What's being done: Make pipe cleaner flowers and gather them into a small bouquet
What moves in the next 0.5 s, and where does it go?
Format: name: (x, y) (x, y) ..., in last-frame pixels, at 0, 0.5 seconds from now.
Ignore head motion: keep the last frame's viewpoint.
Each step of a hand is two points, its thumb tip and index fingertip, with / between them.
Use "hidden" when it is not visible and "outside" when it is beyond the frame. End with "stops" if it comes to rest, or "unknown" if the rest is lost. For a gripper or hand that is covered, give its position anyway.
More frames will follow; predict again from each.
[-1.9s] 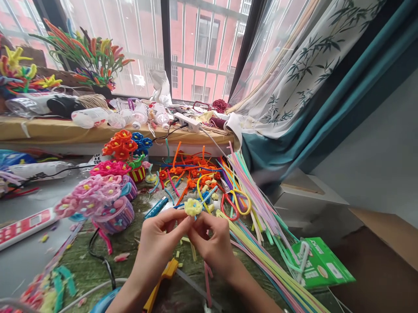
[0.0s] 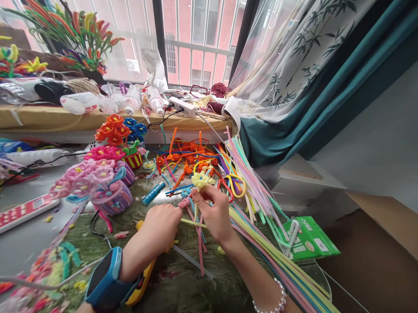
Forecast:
left hand: (171, 228)/(176, 231) (186, 197)/(180, 207)
right hand: (192, 189)/(196, 204) (191, 189)/(187, 196)

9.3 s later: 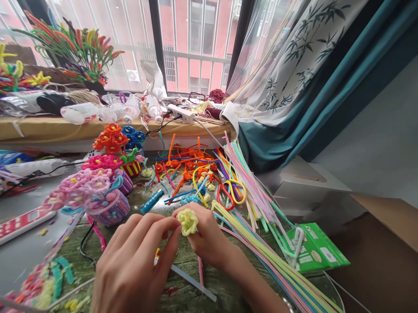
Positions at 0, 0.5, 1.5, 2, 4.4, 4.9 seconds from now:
pale yellow pipe cleaner flower: (187, 221) (188, 222) (188, 223) (192, 218) (194, 201) (194, 204)
left hand: (176, 235)/(175, 230) (184, 236)/(181, 230) (183, 234)/(183, 228) (163, 237)/(179, 222) unknown
right hand: (181, 223)/(172, 227) (180, 221)/(173, 226) (181, 219)/(173, 227) (183, 223)/(168, 230) (196, 207)/(196, 217) (214, 197)/(214, 204)

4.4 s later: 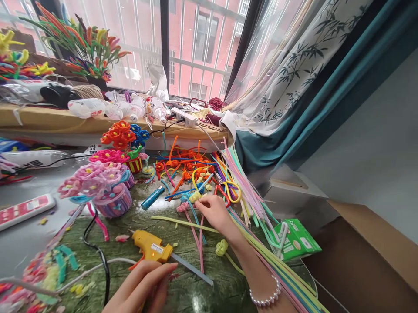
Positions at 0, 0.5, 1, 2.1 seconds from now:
pale yellow pipe cleaner flower: (222, 248) (222, 248) (222, 246) (185, 167)
right hand: (196, 203)/(196, 212) (214, 194)/(213, 200) (230, 265)/(232, 262) (189, 172)/(192, 176)

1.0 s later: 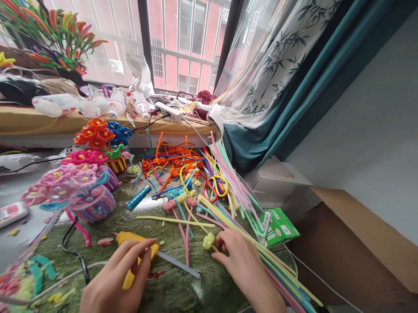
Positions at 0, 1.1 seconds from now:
pale yellow pipe cleaner flower: (209, 241) (167, 167)
right hand: (217, 258)/(218, 255) (165, 172)/(172, 175)

